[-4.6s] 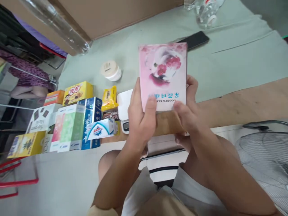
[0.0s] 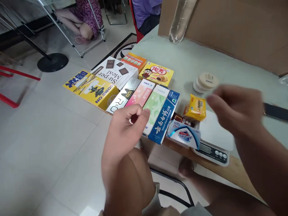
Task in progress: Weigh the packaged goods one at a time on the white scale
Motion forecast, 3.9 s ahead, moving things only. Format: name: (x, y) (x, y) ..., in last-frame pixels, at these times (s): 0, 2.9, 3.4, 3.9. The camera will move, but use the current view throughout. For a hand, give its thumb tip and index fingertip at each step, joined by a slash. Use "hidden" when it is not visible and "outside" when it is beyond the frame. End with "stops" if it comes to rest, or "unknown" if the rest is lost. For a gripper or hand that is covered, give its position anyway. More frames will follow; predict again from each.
yellow cream puff box: (156, 74) outside outside outside
left hand: (148, 110)/(138, 128) outside unknown

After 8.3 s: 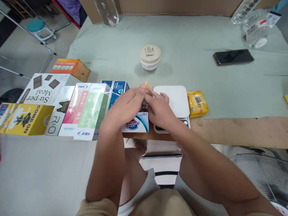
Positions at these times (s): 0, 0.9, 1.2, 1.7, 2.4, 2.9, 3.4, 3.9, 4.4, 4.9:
clear-wrapped orange snack: (146, 87) (154, 78) (175, 95) (189, 94) (214, 123) (207, 130) stops
brown cocoa packet: (144, 107) (144, 107) (144, 107) (144, 107) (144, 107) (144, 107) (144, 107) (144, 107) (140, 108) (138, 103)
blue and white Safeguard soap box: (135, 123) (135, 123) (135, 123) (135, 123) (135, 123) (135, 123) (133, 126) (135, 129) stops
left hand: (145, 88)/(149, 96) (159, 86)/(164, 95) (196, 109)/(185, 114) (201, 105)/(191, 108) (214, 99)/(204, 115) (131, 87)/(145, 104) (107, 101)/(126, 112) (116, 97)/(136, 108) (114, 98)/(129, 109) (127, 101)/(138, 112)
right hand: (150, 108)/(136, 95) (164, 101)/(155, 93) (186, 110)/(176, 107) (184, 113)/(180, 99) (221, 131)/(213, 119) (195, 130)/(193, 117) (141, 130)/(134, 116) (151, 106)/(142, 102) (146, 107)/(141, 104) (151, 99)/(143, 93)

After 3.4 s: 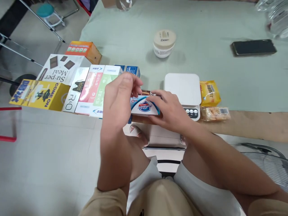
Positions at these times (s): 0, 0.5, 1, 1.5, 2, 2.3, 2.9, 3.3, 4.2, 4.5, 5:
brown cocoa packet: (148, 93) (148, 93) (150, 93) (154, 80) (196, 82) (190, 84) (221, 85) (218, 86) (214, 88) stops
blue and white Safeguard soap box: (145, 106) (150, 105) (150, 105) (150, 105) (150, 105) (150, 105) (150, 105) (150, 105) (190, 80) (193, 84) (201, 78)
left hand: (132, 65)/(143, 87) (144, 58)/(153, 83) (137, 66)/(146, 85) (147, 73)/(153, 89) (208, 94)/(200, 105) (199, 89)/(192, 103) (207, 82)/(197, 98) (159, 65)/(159, 84) (174, 86)/(172, 85) (189, 86)/(186, 86) (199, 88)/(197, 87)
right hand: (150, 113)/(144, 99) (163, 89)/(154, 86) (155, 93)/(150, 91) (163, 83)/(155, 76) (197, 78)/(192, 75) (180, 91)/(176, 87) (208, 89)/(211, 82) (191, 92)/(189, 85) (184, 91)/(190, 79) (182, 93)/(188, 84) (186, 95)/(187, 84)

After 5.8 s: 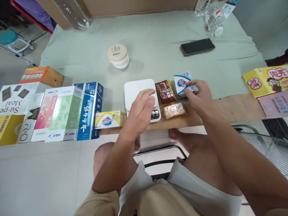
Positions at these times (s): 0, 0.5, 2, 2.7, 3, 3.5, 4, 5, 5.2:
blue and white Safeguard soap box: (184, 83) (177, 88) (177, 88) hidden hidden hidden hidden hidden hidden
yellow Safeguard soap box: (108, 119) (108, 119) (188, 80) (183, 84) stops
green and white toothpaste box: (64, 113) (64, 113) (64, 113) (64, 113) (64, 113) (55, 117) (56, 95) (134, 91) (132, 81)
left hand: (154, 95)/(158, 93) (136, 90)/(145, 89) (166, 102)/(166, 107) (139, 99)/(140, 107) (49, 113)/(56, 110) (54, 120)/(57, 120) (68, 121)/(63, 115) (136, 105)/(132, 93) (136, 108)/(127, 88)
right hand: (185, 90)/(185, 85) (187, 92)/(187, 84) (184, 85)/(191, 79) (173, 95)/(173, 83) (107, 129)/(99, 121) (76, 146)/(69, 129) (90, 142)/(80, 119) (127, 123)/(128, 104) (127, 119)/(124, 104)

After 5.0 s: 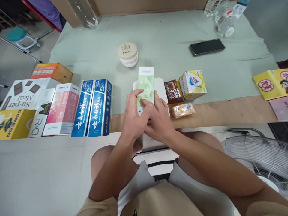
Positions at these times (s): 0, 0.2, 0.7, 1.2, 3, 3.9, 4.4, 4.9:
green and white toothpaste box: (146, 89) (147, 77) (207, 57) (238, 65) (217, 80) stops
pink and white toothpaste box: (62, 109) (62, 109) (62, 109) (62, 109) (62, 109) (62, 109) (58, 110) (29, 81)
left hand: (148, 103)/(143, 91) (152, 105)/(142, 85) (223, 61)/(206, 50) (242, 62)/(246, 60) (74, 101)/(94, 95) (48, 119)/(61, 113) (38, 121)/(56, 117) (67, 120)/(45, 100)
right hand: (137, 120)/(138, 102) (139, 116)/(136, 101) (193, 112)/(195, 99) (261, 95)/(256, 79) (123, 135)/(115, 130) (70, 140)/(58, 127) (72, 145)/(61, 129) (70, 131)/(50, 111)

